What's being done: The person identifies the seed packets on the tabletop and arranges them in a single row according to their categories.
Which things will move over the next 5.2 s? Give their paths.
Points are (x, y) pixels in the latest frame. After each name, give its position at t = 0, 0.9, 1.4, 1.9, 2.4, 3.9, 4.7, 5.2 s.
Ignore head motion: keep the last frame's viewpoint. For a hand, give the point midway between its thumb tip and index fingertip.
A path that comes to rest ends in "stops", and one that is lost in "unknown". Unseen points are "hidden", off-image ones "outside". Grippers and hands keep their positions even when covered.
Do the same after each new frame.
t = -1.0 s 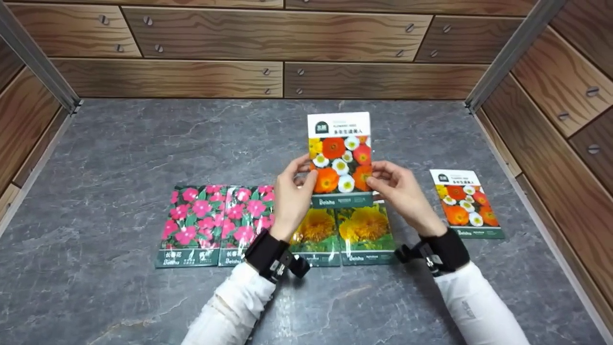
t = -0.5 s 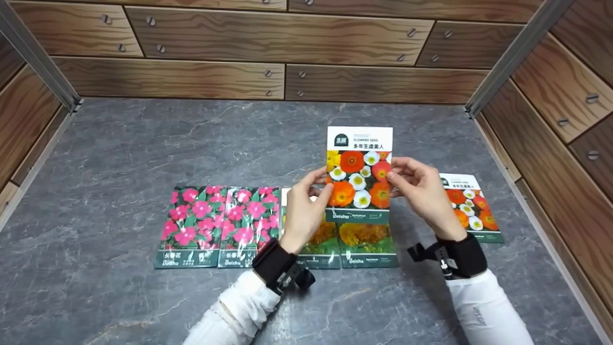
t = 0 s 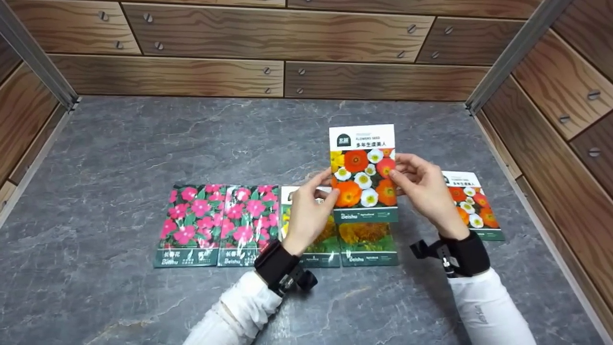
orange and white poppy seed packet: (363, 173) (415, 191) (427, 211) (425, 222) (422, 226) (423, 232) stops
orange and white poppy seed packet: (469, 205) (469, 205) (469, 205) (469, 205) (469, 205) (465, 205) (477, 198) (452, 192)
left hand: (344, 184) (401, 222) (418, 249) (414, 257) (413, 259) (390, 216) (384, 209) (399, 195)
right hand: (396, 171) (442, 188) (450, 203) (445, 214) (440, 217) (477, 205) (502, 191) (477, 186)

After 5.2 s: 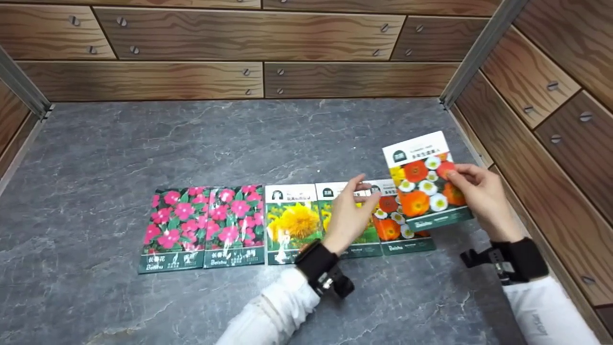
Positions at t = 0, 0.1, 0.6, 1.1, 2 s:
orange and white poppy seed packet: (427, 181) (422, 182) (427, 185) (445, 183) (448, 202)
left hand: (379, 187) (385, 188) (405, 197) (420, 193) (442, 244)
right hand: (452, 175) (446, 176) (453, 179) (471, 179) (472, 194)

